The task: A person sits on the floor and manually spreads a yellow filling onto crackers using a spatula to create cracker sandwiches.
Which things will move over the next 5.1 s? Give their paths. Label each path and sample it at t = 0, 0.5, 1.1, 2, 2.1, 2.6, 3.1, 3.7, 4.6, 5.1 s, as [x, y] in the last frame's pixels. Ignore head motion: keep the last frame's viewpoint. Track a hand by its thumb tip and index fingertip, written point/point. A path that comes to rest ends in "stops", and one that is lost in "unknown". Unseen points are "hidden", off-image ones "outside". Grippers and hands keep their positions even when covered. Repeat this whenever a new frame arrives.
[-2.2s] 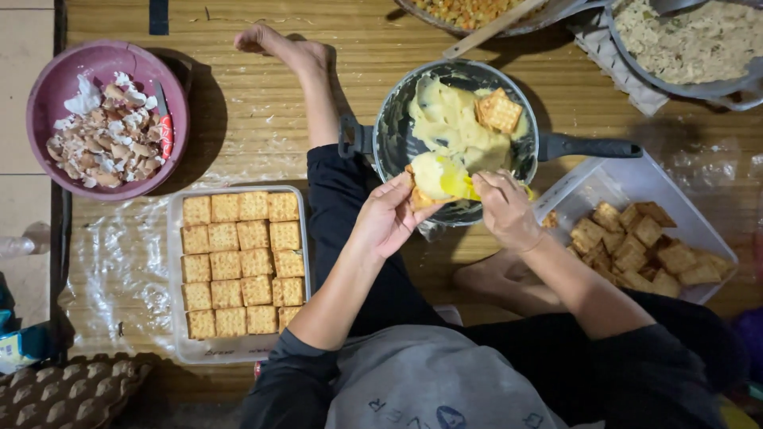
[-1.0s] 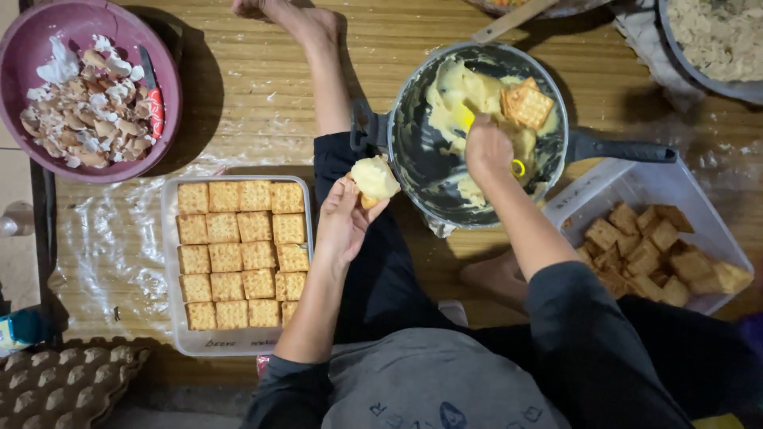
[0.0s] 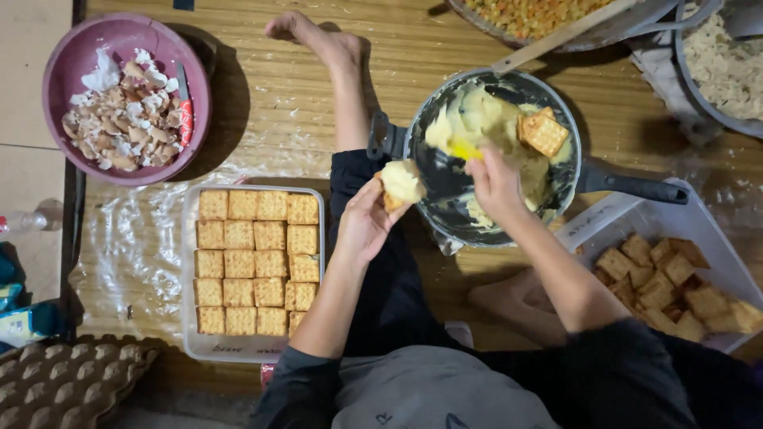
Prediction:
yellow spatula: [472, 153] [507, 238] [495, 246] [501, 220] stops
square cracker with yellow filling: [401, 185] [433, 200] [432, 201] [424, 193] [430, 194] [449, 206] [447, 209] [457, 219] [463, 220] [444, 204]
square cracker: [545, 133] [545, 133] [545, 133] [536, 126] [535, 128] [494, 205] [463, 214] [462, 229] [466, 230] [447, 214]
left hand: [376, 183]/[388, 172] [409, 197]/[425, 185] [411, 198]/[427, 185] [397, 193]/[411, 178] [403, 195]/[416, 180] [405, 190]/[441, 189] [469, 236]/[449, 192] [470, 248]/[453, 201] [472, 240]/[460, 209] [458, 218]/[445, 195]
right hand: [470, 158]/[471, 168] [488, 206]/[484, 196] [488, 212]/[484, 200] [537, 151]/[555, 122] [535, 154]/[553, 131] [511, 208]/[511, 199] [476, 225]/[502, 202] [470, 251]/[478, 213] [470, 246]/[484, 226] [485, 220]/[496, 190]

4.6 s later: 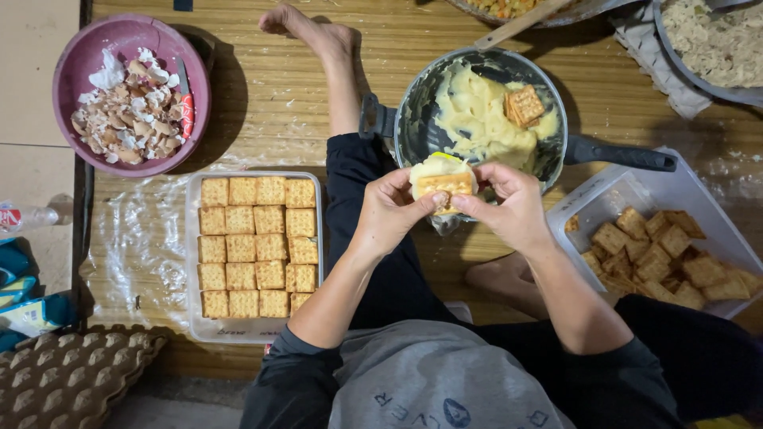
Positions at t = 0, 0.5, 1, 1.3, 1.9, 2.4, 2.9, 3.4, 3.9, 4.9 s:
yellow spatula: [444, 156] [444, 156] [449, 167] [455, 158] [524, 182] [506, 196] [505, 194] [522, 186] [527, 181] [529, 177]
square cracker with yellow filling: [441, 179] [425, 167] [408, 166] [412, 164] [445, 171] [443, 179] [442, 184] [451, 187] [456, 186] [457, 184]
square cracker: [445, 187] [428, 177] [414, 172] [418, 172] [438, 169] [441, 174] [441, 179] [448, 181] [453, 180] [454, 178]
left hand: [451, 196]/[439, 170] [438, 179]/[426, 160] [423, 170]/[411, 164] [428, 175]/[412, 165] [443, 184]/[437, 162] [449, 188]/[445, 169] [451, 192]/[449, 168] [456, 193]/[451, 174] [459, 191]/[454, 172] [459, 189]/[457, 170]
right hand: [449, 202]/[461, 183] [465, 181]/[474, 153] [466, 177]/[469, 176] [467, 185]/[474, 161] [512, 219]/[531, 187] [500, 208]/[515, 204] [500, 208]/[514, 204] [510, 201]/[524, 202] [510, 196]/[522, 196] [512, 193]/[525, 197]

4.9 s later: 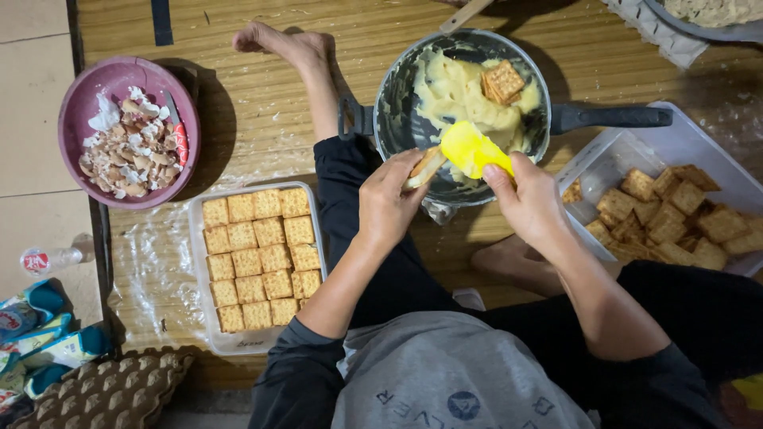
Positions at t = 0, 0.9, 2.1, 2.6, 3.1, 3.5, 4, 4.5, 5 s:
yellow spatula: [479, 153] [458, 171] [553, 185] [492, 159] [493, 163] [542, 157] [477, 166] [478, 172] [530, 159]
square cracker with yellow filling: [427, 170] [416, 175] [432, 176] [437, 174] [438, 180] [412, 160] [430, 175] [431, 179] [442, 150]
square cracker: [422, 164] hidden [428, 171] [433, 170] [434, 175] [407, 160] [427, 172] [429, 174] [439, 147]
left hand: [430, 174]/[424, 157] [430, 178]/[420, 156] [443, 181]/[429, 163] [440, 188]/[432, 166] [449, 187]/[435, 170] [422, 166]/[401, 151] [448, 180]/[437, 161] [451, 181]/[441, 162] [452, 162]/[436, 143]
right hand: [488, 171]/[504, 173] [470, 186]/[487, 180] [566, 188]/[582, 199] [494, 180]/[509, 177] [498, 175]/[515, 178] [548, 166]/[553, 181] [490, 181]/[505, 188] [491, 183]/[504, 187] [533, 168]/[544, 176]

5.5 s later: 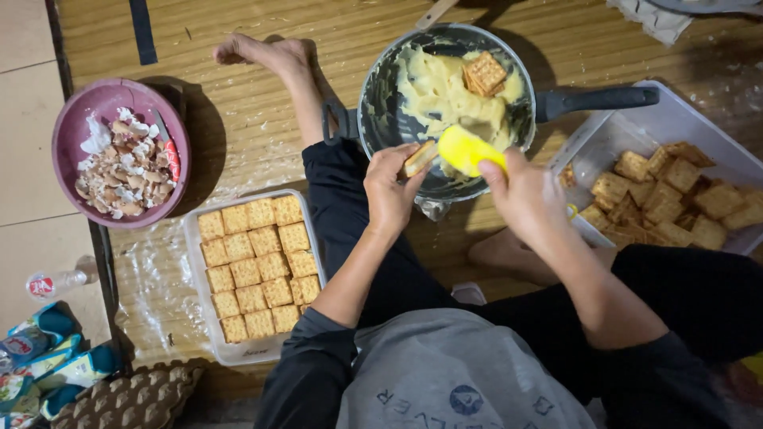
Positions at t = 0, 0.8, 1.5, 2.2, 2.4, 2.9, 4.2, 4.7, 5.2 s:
yellow spatula: [475, 154] [497, 142] [473, 158] [506, 142] [464, 165] [518, 156] [526, 155] [547, 156] [467, 160]
square cracker with yellow filling: [421, 160] [420, 163] [427, 170] [426, 162] [422, 169] [420, 156] [430, 161] [401, 168] [406, 173]
square cracker: [417, 156] [416, 163] [423, 165] [421, 158] [420, 165] [416, 153] [427, 156] [393, 170] [402, 169]
left hand: [432, 167]/[419, 149] [435, 177]/[411, 145] [444, 173]/[432, 153] [439, 167]/[423, 151] [440, 172]/[428, 154] [432, 165]/[410, 149] [441, 171]/[425, 148] [384, 163]/[402, 153] [419, 175]/[402, 162]
right hand: [479, 166]/[500, 169] [506, 159]/[513, 170] [482, 169]/[495, 174] [508, 158]/[526, 168] [473, 174]/[489, 174] [524, 162]/[535, 173] [530, 161]/[541, 175] [552, 163]/[575, 178] [475, 174]/[494, 173]

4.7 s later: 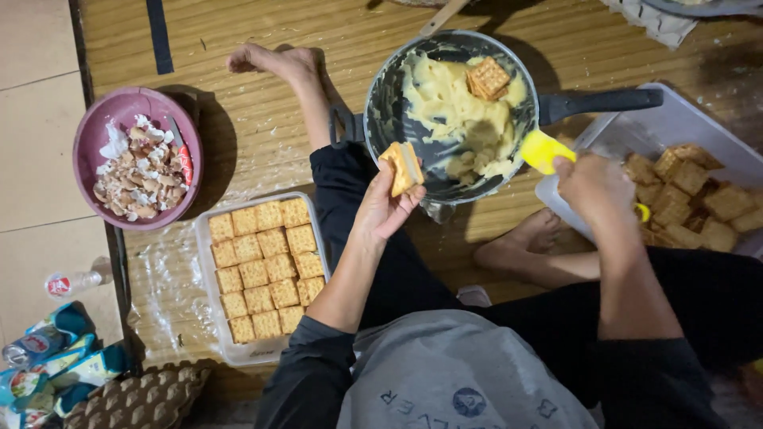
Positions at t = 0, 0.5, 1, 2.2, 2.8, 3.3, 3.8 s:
yellow spatula: [551, 155] [470, 158] [468, 155] [455, 170] [522, 153] [526, 152] [531, 152]
square cracker with yellow filling: [405, 167] [410, 171] [411, 176] [414, 178] [395, 181] [232, 307] [214, 233]
square cracker: [398, 169] [406, 166] [408, 171] [412, 176] [392, 184] [231, 307] [212, 231]
left hand: [389, 162]/[407, 153] [423, 173]/[406, 160] [423, 174]/[411, 163] [433, 177]/[422, 158] [391, 178]/[392, 168] [223, 307]/[224, 305] [208, 240]/[209, 245]
right hand: [556, 162]/[579, 176] [477, 171]/[497, 171] [470, 170]/[493, 173] [467, 179]/[484, 183] [524, 170]/[535, 176] unknown

